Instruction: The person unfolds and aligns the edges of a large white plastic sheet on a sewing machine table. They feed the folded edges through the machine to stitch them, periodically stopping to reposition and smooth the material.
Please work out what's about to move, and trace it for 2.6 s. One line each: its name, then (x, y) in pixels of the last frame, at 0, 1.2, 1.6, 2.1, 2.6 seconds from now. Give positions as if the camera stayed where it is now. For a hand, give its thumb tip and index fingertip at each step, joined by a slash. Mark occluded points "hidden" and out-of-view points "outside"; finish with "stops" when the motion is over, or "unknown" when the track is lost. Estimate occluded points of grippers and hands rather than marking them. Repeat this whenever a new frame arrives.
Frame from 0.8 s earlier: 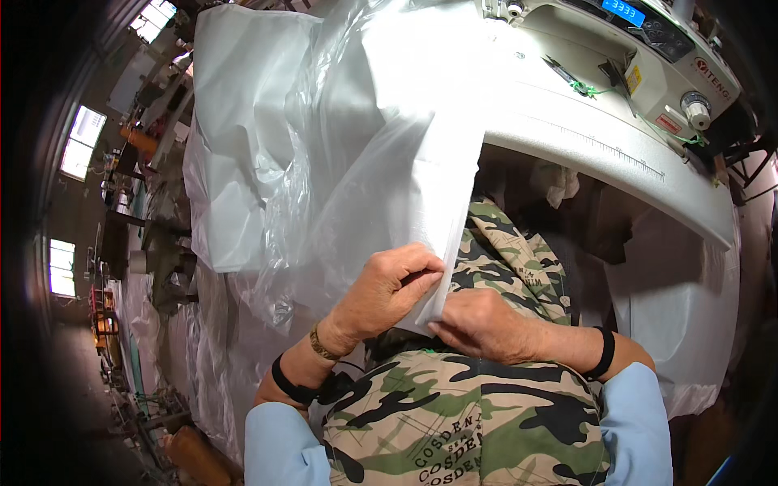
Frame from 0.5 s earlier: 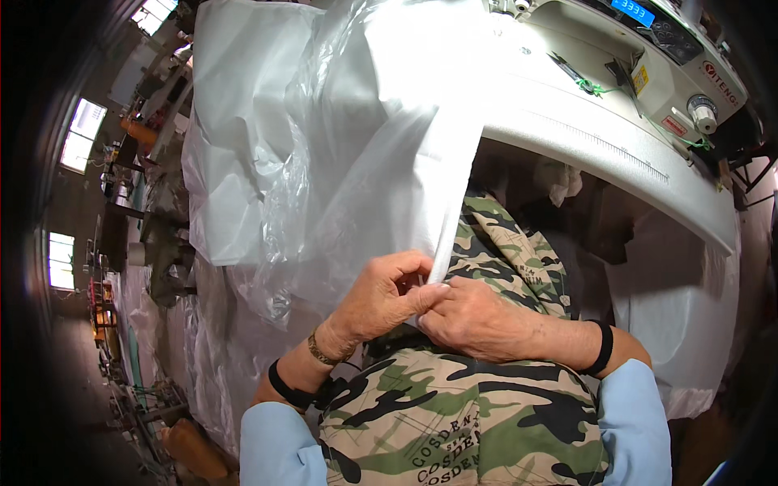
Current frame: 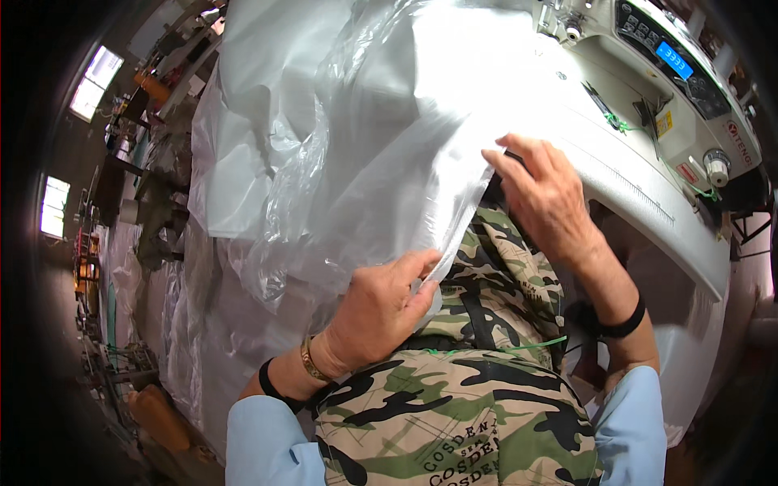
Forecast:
large white plastic sheet: (362, 148) (360, 154) (387, 112) (397, 84) (395, 64)
left hand: (432, 285)/(439, 259) (441, 297)/(467, 266) (440, 291)/(464, 278) (423, 251)/(450, 240) (478, 157)/(491, 155)
right hand: (508, 180)/(491, 153) (521, 140)/(506, 126) (506, 124)/(519, 104) (479, 132)/(502, 82) (497, 108)/(506, 76)

